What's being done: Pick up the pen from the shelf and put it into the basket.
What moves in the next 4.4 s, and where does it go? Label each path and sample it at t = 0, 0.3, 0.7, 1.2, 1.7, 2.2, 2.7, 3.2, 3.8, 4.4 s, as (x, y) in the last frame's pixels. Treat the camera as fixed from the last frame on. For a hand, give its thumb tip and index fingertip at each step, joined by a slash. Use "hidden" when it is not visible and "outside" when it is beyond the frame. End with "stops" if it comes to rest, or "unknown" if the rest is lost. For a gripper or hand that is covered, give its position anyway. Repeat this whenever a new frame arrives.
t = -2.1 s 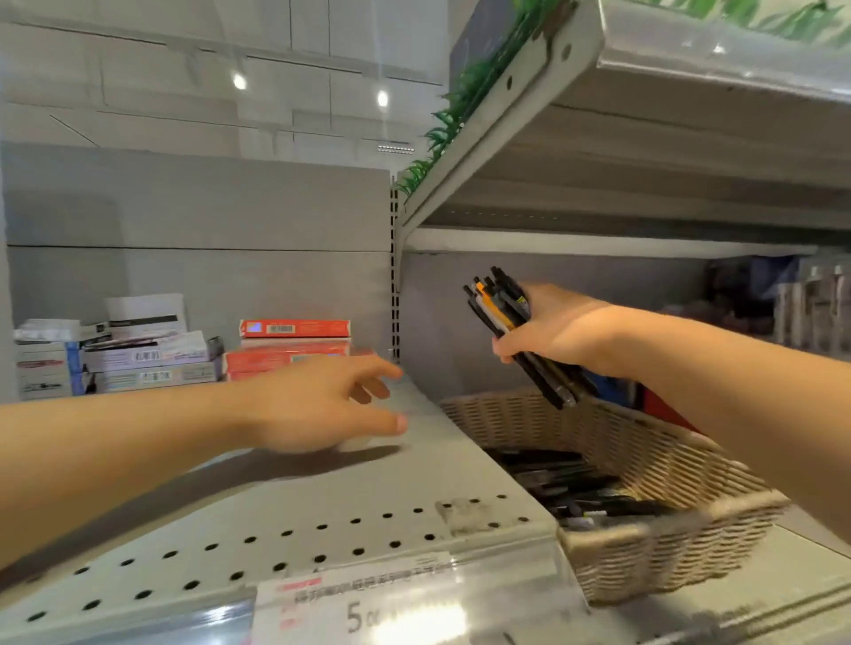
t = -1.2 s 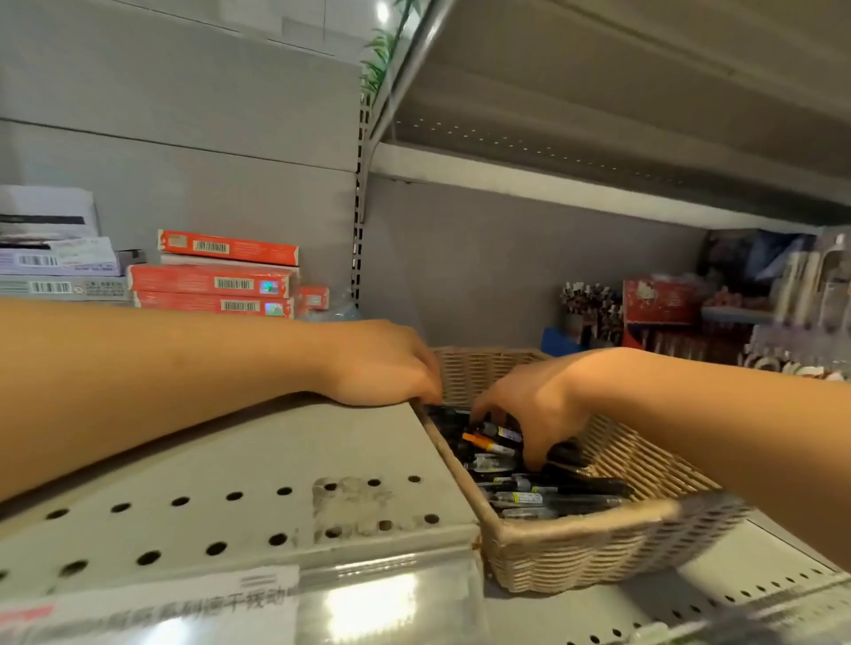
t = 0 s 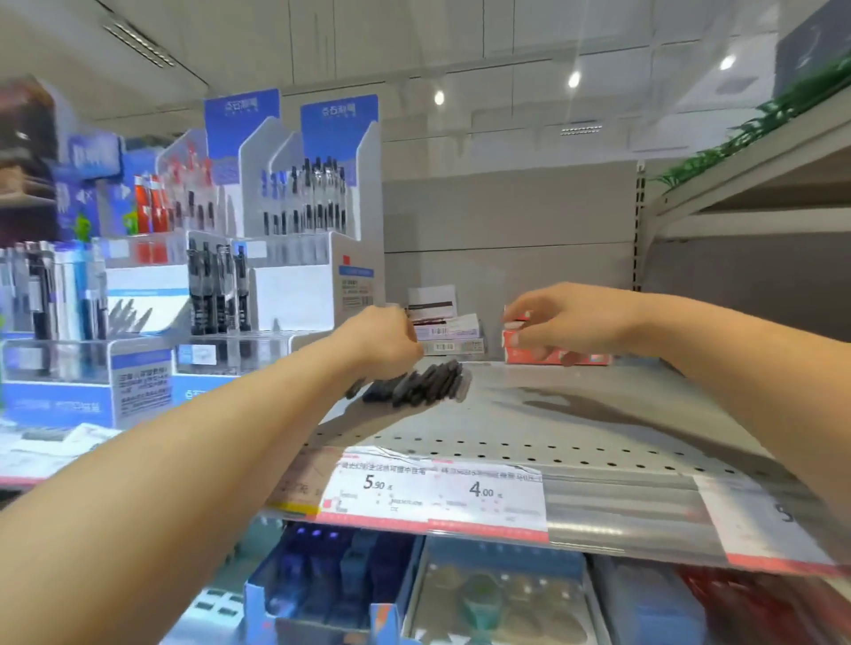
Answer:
black pen with grey top: hidden hidden hidden (506, 344) (517, 339) (529, 338) (516, 338) (522, 340) (534, 340) (539, 341)
clear pen: (463, 383) (463, 383) (463, 383) (463, 383) (476, 391) (491, 356) (502, 342) (513, 343) (521, 342) (529, 342)
black pen with label: hidden hidden hidden hidden hidden (455, 383) (455, 383) (455, 383) (467, 391) (503, 339)
left hand: (415, 349)/(406, 360) (433, 337)/(425, 345) (455, 362)/(450, 357) (497, 274)/(501, 271) (502, 372)/(500, 361) (493, 343)/(496, 310) (508, 338)/(498, 332) (471, 352)/(470, 349) (486, 386)/(484, 370) (512, 353)/(523, 338)
right hand: (508, 337)/(498, 323) (480, 360)/(469, 346) (491, 355)/(476, 342) (487, 325)/(475, 312) (504, 317)/(494, 302) (515, 319)/(506, 301) (503, 342)/(492, 334) (506, 327)/(501, 328) (504, 335)/(505, 327) (499, 316)/(503, 322)

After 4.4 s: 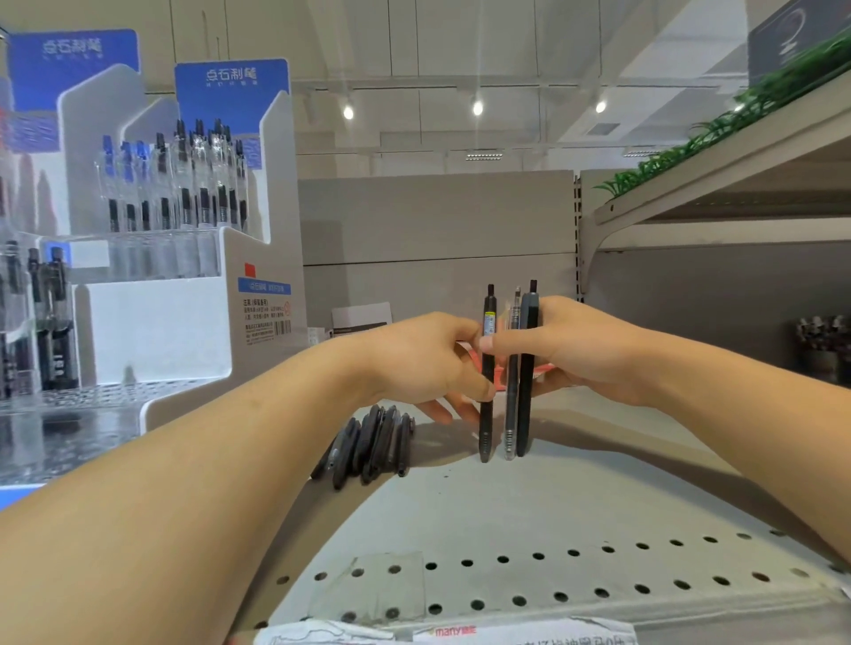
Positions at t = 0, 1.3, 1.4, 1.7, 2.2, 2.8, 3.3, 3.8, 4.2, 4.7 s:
black pen with label: (488, 372) (510, 369) (511, 369) (526, 368) stops
black pen with grey top: hidden (488, 368) (488, 368) (503, 366) (513, 373) (511, 375) (520, 374) stops
clear pen: hidden (418, 436) (418, 436) (418, 436) (447, 427) (486, 374) (501, 370) (503, 372) stops
black pen: hidden (388, 471) (388, 471) (388, 471) (388, 471) (388, 471) (390, 481) (456, 384) (477, 374) (486, 373)
left hand: (492, 388)/(504, 367) (489, 362)/(494, 357) (489, 365)/(493, 360) (450, 382)/(446, 383) (462, 412)/(469, 363) (486, 370)/(492, 379) (435, 444)/(424, 433) (463, 304)/(467, 295) (465, 292)/(495, 281) (417, 423)/(396, 423)
right hand: (474, 341)/(475, 347) (471, 339)/(474, 348) (471, 339)/(471, 346) (487, 340)/(490, 338) (478, 349)/(485, 340) (475, 338)/(480, 339) (481, 345)/(492, 336) (477, 350)/(481, 337) (472, 352)/(472, 332) (478, 363)/(482, 344)

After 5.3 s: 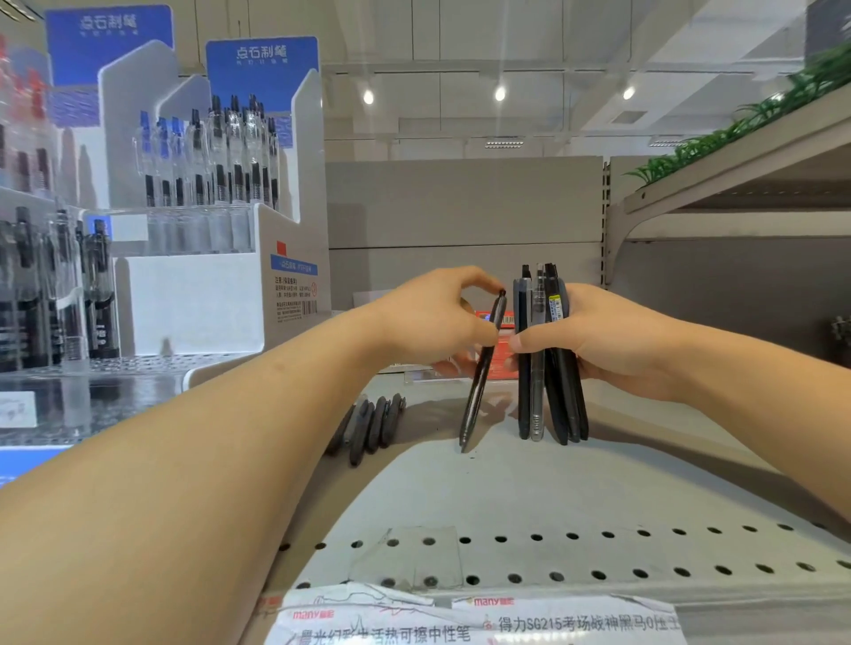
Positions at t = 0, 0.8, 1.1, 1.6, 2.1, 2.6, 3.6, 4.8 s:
black pen with grey top: (570, 359) (566, 361) (568, 360) (566, 362) (567, 361) outside hidden hidden
clear pen: (537, 355) (544, 359) (548, 357) (546, 359) (568, 358) hidden hidden hidden
black pen: (483, 370) (518, 359) (522, 360) (523, 362) hidden hidden hidden hidden
black pen: (391, 419) (391, 419) (400, 436) (484, 364) (542, 356) hidden hidden hidden
left hand: (489, 333)/(501, 287) (432, 364)/(419, 366) (440, 408)/(426, 400) (479, 302)/(491, 284) (531, 284)/(560, 257) (811, 418)/(755, 403) (828, 397)/(786, 394) (395, 407)/(364, 415)
right hand: (504, 344)/(501, 322) (505, 349)/(505, 330) (499, 351)/(502, 328) (497, 349)/(488, 327) (503, 354)/(497, 328) (848, 370)/(824, 346) outside/(795, 391) (492, 388)/(474, 357)

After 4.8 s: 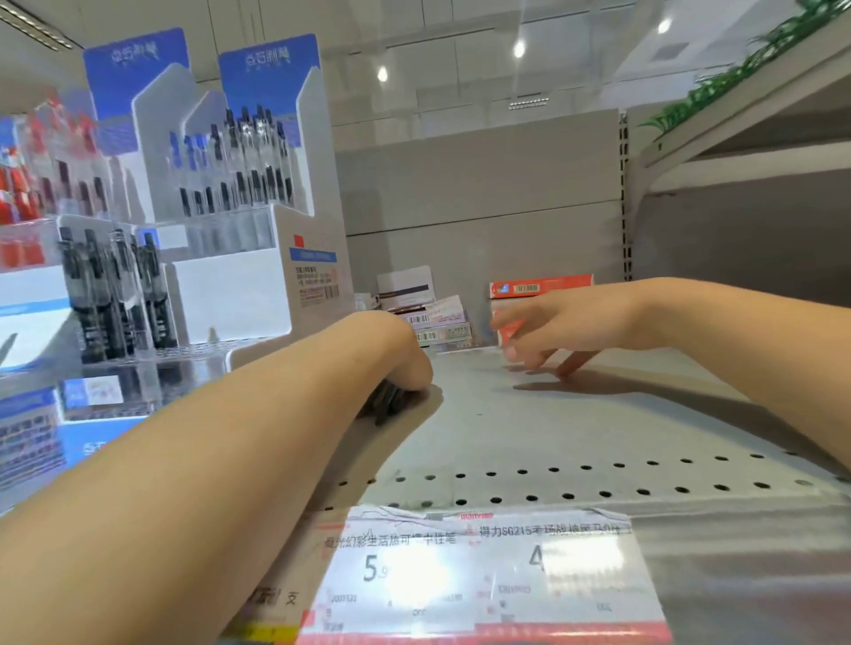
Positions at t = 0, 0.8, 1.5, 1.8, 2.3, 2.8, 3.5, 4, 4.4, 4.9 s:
black pen with label: hidden (525, 386) (557, 327) (553, 317) (559, 314) (562, 311) (565, 315) (569, 326) (575, 318) (561, 319)
black pen: hidden (454, 398) (484, 296) (518, 318) (546, 312) (555, 312) (573, 309) (565, 313) (558, 316) (549, 320)
black pen: hidden hidden (519, 397) (519, 397) (519, 397) (504, 387) (532, 330) hidden hidden hidden
clear pen: hidden hidden (488, 384) (488, 384) (488, 384) (488, 384) (488, 384) (481, 396) (490, 365) (504, 320)
left hand: (415, 376)/(388, 385) (473, 339)/(470, 343) (468, 242)/(482, 225) (519, 264)/(518, 235) (529, 354)/(512, 354) (531, 337)/(534, 317) (495, 284)/(509, 280) (507, 371)/(507, 362) (527, 366)/(518, 342) (517, 308)/(515, 328)
right hand: (500, 352)/(485, 325) (509, 360)/(493, 348) (540, 325)/(531, 326) (531, 322)/(514, 303) (536, 313)/(517, 299) (538, 300)/(518, 267) (530, 299)/(514, 279) (510, 317)/(499, 298) (509, 281)/(507, 279) (501, 270)/(509, 276)

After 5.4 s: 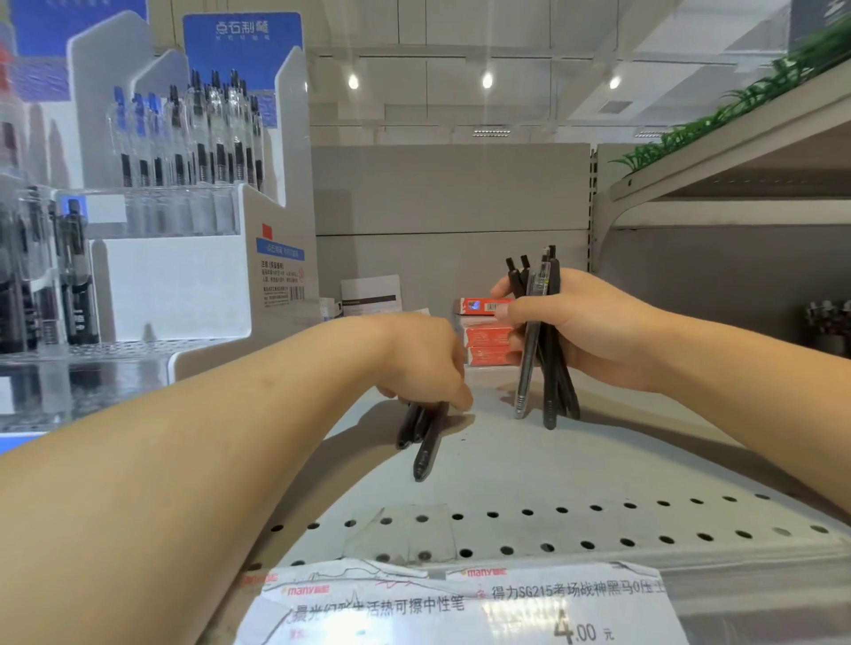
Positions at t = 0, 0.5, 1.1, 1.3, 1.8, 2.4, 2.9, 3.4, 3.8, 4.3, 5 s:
black pen with label: (553, 343) (561, 338) (549, 340) (551, 340) (552, 337) (546, 340) (550, 341) (552, 340) (539, 341) (643, 339) hidden
clear pen: (533, 335) (552, 337) (539, 340) (549, 339) (544, 336) (533, 340) hidden hidden hidden hidden hidden
black pen: (431, 442) (473, 373) (506, 337) (529, 338) (529, 334) (515, 334) hidden hidden hidden hidden hidden
black pen with label: (427, 412) (427, 412) (427, 412) (427, 412) (416, 433) (487, 333) (518, 337) (524, 339) (522, 340) (684, 323) hidden
black pen with label: (408, 426) (408, 426) (408, 426) (408, 426) (408, 426) (408, 426) (408, 426) (447, 335) (497, 334) (724, 319) hidden
left hand: (469, 397)/(451, 394) (486, 320)/(489, 278) (489, 260)/(506, 241) (468, 319)/(483, 298) (456, 396)/(462, 372) (490, 296)/(502, 279) (439, 364)/(426, 364) (451, 316)/(455, 271) (484, 314)/(500, 269) (548, 343)/(543, 317) (806, 400)/(785, 387)
right hand: (491, 314)/(485, 303) (496, 310)/(489, 299) (486, 316)/(469, 293) (498, 328)/(482, 310) (498, 320)/(483, 290) (495, 325)/(477, 302) (497, 331)/(495, 314) (494, 323)/(491, 309) (480, 338)/(466, 305) (592, 350)/(616, 335) outside/(834, 404)

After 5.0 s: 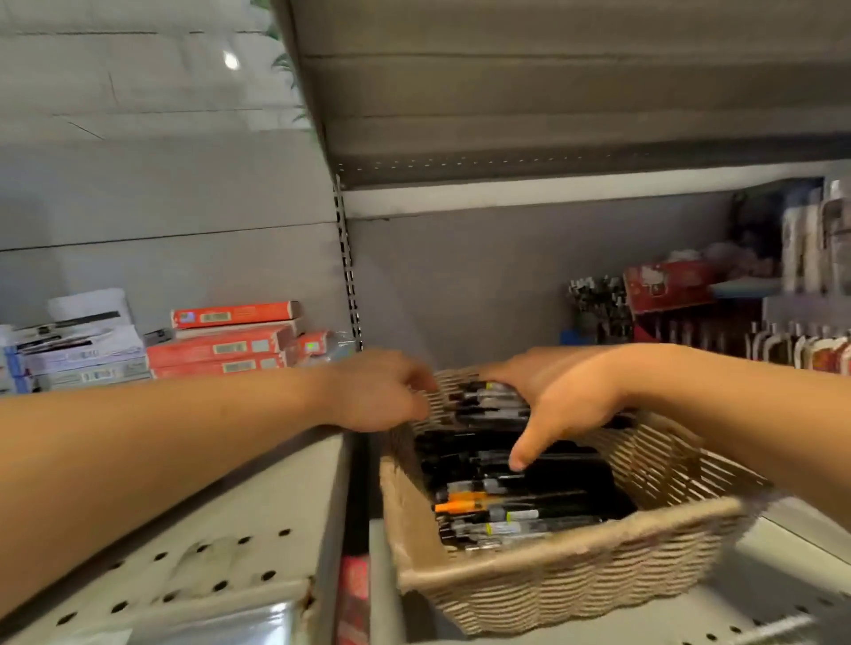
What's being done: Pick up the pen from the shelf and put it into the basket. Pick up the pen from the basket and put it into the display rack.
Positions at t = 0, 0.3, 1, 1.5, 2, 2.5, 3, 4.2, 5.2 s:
black pen with grey top: hidden hidden (480, 429) (493, 400) (524, 375) (538, 398) (544, 393) (548, 393) (547, 387)
clear pen: hidden hidden hidden hidden hidden hidden (484, 439) (530, 396) (529, 380)
black pen: hidden hidden hidden hidden hidden hidden hidden (483, 450) (515, 394)
left hand: (429, 401)/(439, 385) (433, 411)/(442, 395) (448, 450)/(462, 428) (481, 390)/(464, 403) (514, 357)/(512, 356) (447, 447)/(459, 444) (450, 449)/(460, 440) (448, 457)/(474, 440) (501, 376)/(515, 345)
right hand: (504, 467)/(463, 401) (530, 523)/(462, 471) (504, 400)/(477, 367) (503, 415)/(478, 381) (497, 384)/(510, 391) (514, 407)/(509, 399) (517, 389)/(508, 380) (515, 404)/(513, 401) (503, 389)/(510, 392)

